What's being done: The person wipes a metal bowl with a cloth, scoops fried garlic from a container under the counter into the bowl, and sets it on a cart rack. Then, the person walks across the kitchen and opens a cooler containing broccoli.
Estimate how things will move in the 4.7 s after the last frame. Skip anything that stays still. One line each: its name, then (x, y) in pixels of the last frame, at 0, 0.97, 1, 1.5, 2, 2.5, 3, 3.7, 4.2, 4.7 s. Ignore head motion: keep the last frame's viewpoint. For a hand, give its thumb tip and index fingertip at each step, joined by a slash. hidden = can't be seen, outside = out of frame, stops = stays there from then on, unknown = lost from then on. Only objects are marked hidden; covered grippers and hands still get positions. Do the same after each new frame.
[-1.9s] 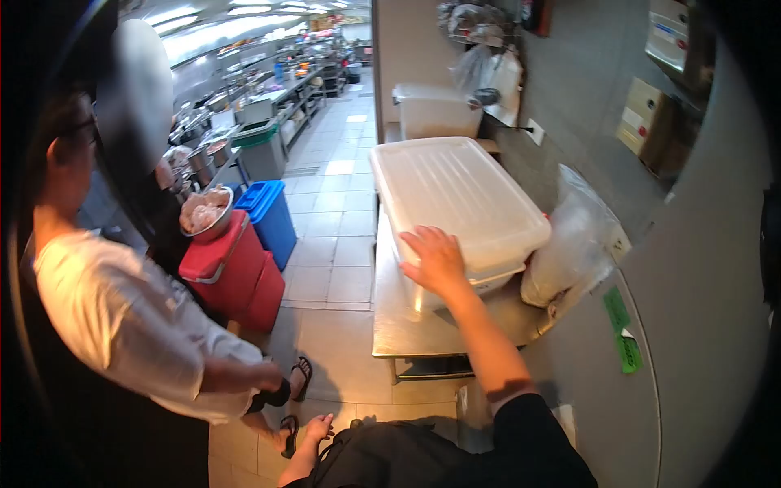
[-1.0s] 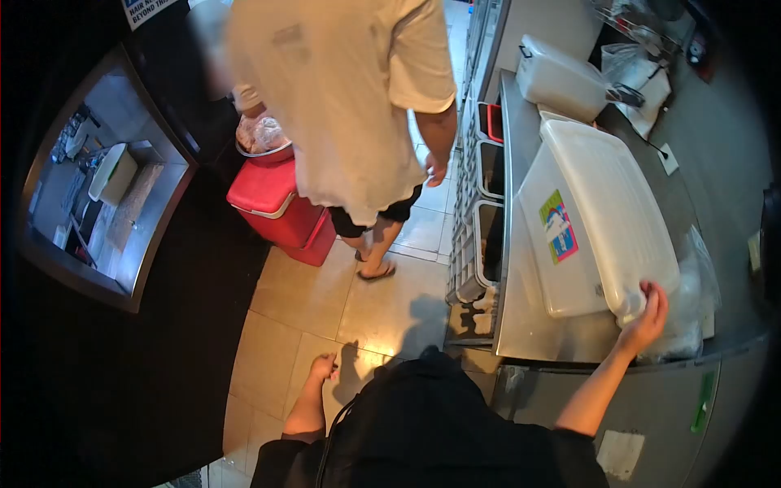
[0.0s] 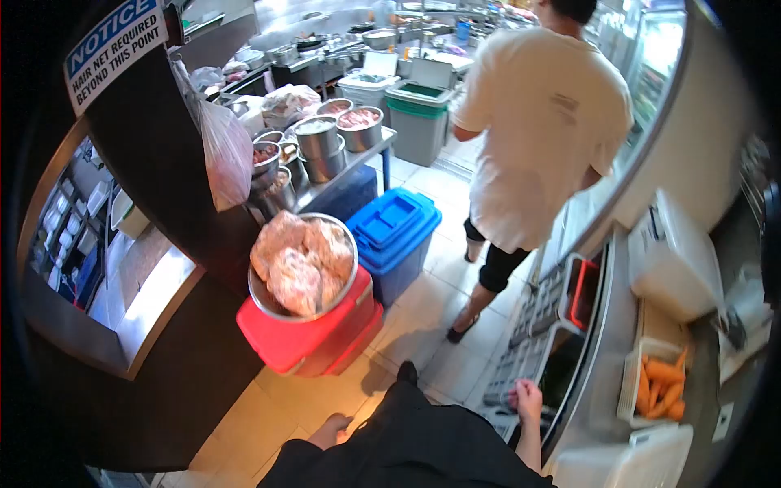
left hand: (356, 411)/(348, 420) (442, 210)/(442, 220) (441, 207)/(442, 217) (442, 131)/(442, 137) (397, 139)/(398, 146) (372, 141)/(370, 146) (316, 109)/(317, 114) (287, 117)/(289, 121) (248, 79)/(249, 82) (234, 63)/(234, 65)
right hand: (519, 381)/(515, 382) (539, 192)/(539, 195) (537, 184)/(537, 186) (524, 191)/(523, 193) (460, 137)/(462, 140) (407, 104)/(409, 106) (386, 106)/(388, 108) (312, 87)/(313, 88) (303, 92)/(304, 94) (256, 61)/(256, 63)

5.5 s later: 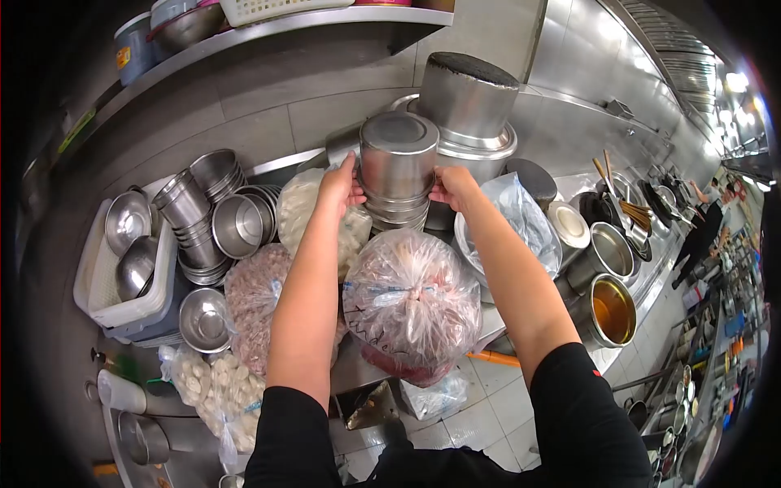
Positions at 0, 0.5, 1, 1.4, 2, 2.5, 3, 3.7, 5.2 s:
small steel bowl: (345, 144) (345, 144) (385, 103) (362, 88) (324, 100) (309, 240) outside hidden hidden
left hand: (350, 148)/(357, 172) (355, 141)/(361, 165) (361, 105)/(357, 111) (365, 90)/(324, 102) (308, 117)/(300, 103) (260, 279)/(244, 238) outside unknown
right hand: (435, 160)/(430, 172) (435, 156)/(436, 165) (426, 129)/(427, 124) (477, 264)/(477, 256) (536, 427)/(536, 423) (457, 371)/(452, 349) outside unknown

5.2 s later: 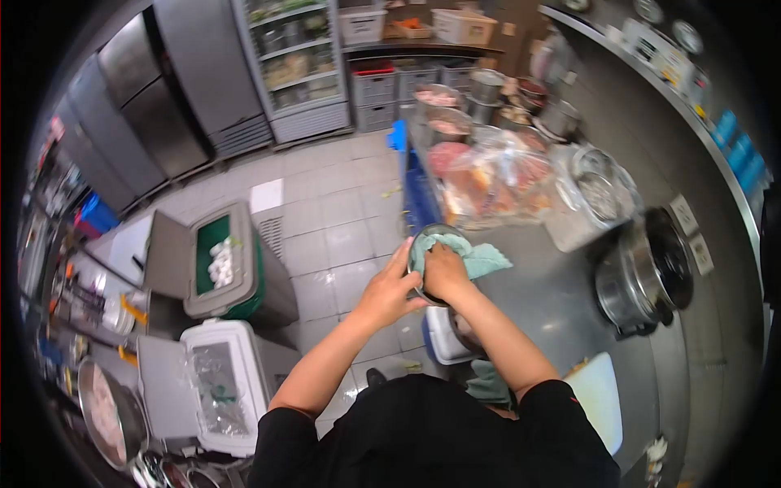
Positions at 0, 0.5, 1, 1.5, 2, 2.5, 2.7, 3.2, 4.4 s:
small steel bowl: (437, 259) (315, 212) (297, 141) (253, 165) (237, 155) (232, 158) (218, 166) (197, 149) (255, 144)
green cloth: (470, 256) (349, 210) (298, 155) (251, 161) (234, 167) (226, 132) (230, 152) (242, 180) (267, 152)
left hand: (424, 299)/(415, 281) (317, 244)/(302, 232) (300, 169)/(288, 159) (250, 182)/(237, 173) (237, 185)/(225, 177) (226, 185)/(214, 176) (221, 193)/(209, 183) (205, 175)/(192, 167) (246, 172)/(234, 162)
right hand: (425, 268)/(428, 256) (308, 236)/(303, 217) (288, 153)/(280, 159) (259, 178)/(254, 181) (228, 155)/(221, 163) (230, 153)/(219, 153) (243, 149)/(229, 145) (230, 158)/(233, 157) (257, 172)/(251, 163)

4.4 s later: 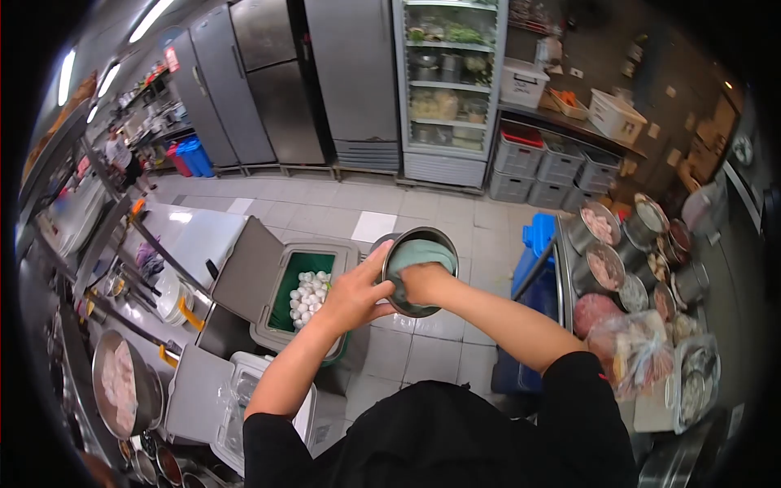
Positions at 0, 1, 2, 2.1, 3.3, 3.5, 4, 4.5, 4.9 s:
small steel bowl: (417, 271) (599, 353) (476, 324) (455, 308) (322, 176) (312, 166) (281, 144) (231, 156) (208, 160)
green cloth: (421, 262) (578, 381) hidden hidden hidden hidden hidden hidden hidden
left hand: (395, 303)/(383, 287) (555, 378)/(568, 359) (465, 344)/(456, 330) (447, 328)/(435, 316) (333, 182)/(323, 184) (321, 170)/(312, 173) (280, 145)/(274, 147) (226, 149)/(217, 149) (183, 174)/(176, 180)
right hand: (400, 285)/(395, 265) (579, 380)/(576, 359) unknown

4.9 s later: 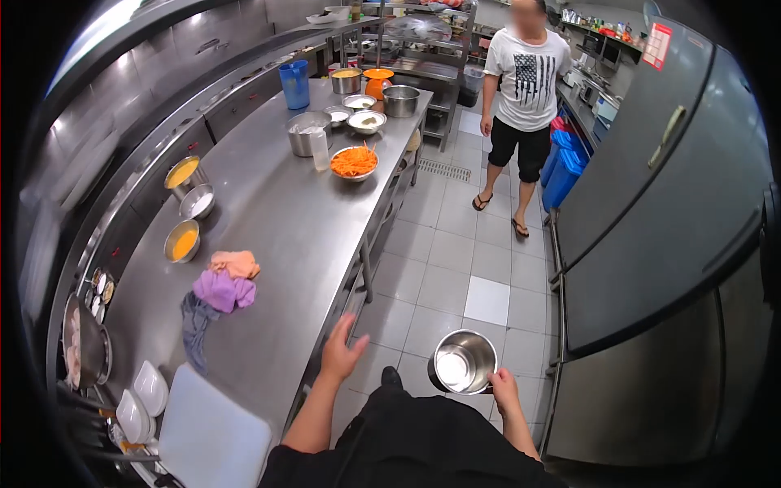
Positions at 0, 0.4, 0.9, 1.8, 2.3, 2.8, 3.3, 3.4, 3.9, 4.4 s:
small steel bowl: (463, 362) (472, 273) (467, 206) (453, 164) (475, 145) (496, 116) (519, 116) (523, 114) (517, 87) (523, 83)
left hand: (367, 336)/(353, 313) (378, 153)/(358, 140) (377, 148)/(366, 142) (352, 118)/(351, 127) (432, 93)/(431, 97) (441, 140)/(435, 144) (463, 114)/(459, 116) (478, 92)/(474, 95) (475, 92)/(472, 94) (485, 79)/(482, 81)
right hand: (489, 370)/(491, 375) (492, 278)/(494, 282) (486, 203)/(487, 206) (470, 159)/(471, 161) (487, 144)/(487, 145) (507, 114)/(508, 116) (525, 116)/(525, 118) (528, 114)/(528, 115) (523, 86)/(523, 87) (528, 82)/(528, 83)

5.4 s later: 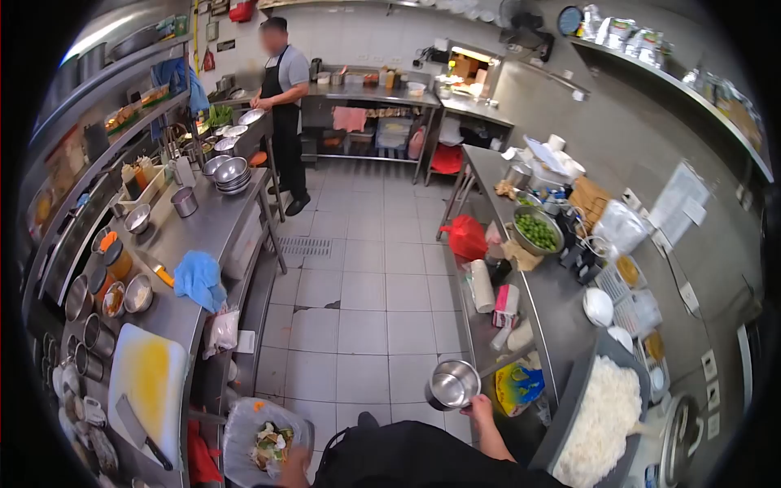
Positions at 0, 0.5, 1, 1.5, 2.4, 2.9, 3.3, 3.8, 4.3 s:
small steel bowl: (453, 384) (447, 279) (410, 178) (407, 133) (387, 90) stops
left hand: (313, 441)/(310, 444) (346, 280)/(339, 286) (334, 253)/(332, 255) (352, 133)/(350, 137) (358, 99)/(357, 98) (351, 107)/(352, 107) (352, 110)/(352, 107) (350, 105)/(350, 104) (361, 108)/(361, 107)
right hand: (470, 395)/(469, 396) (461, 280)/(459, 283) (423, 174)/(424, 176) (415, 130)/(416, 131) (394, 86)/(394, 90) (390, 92)/(392, 96) stops

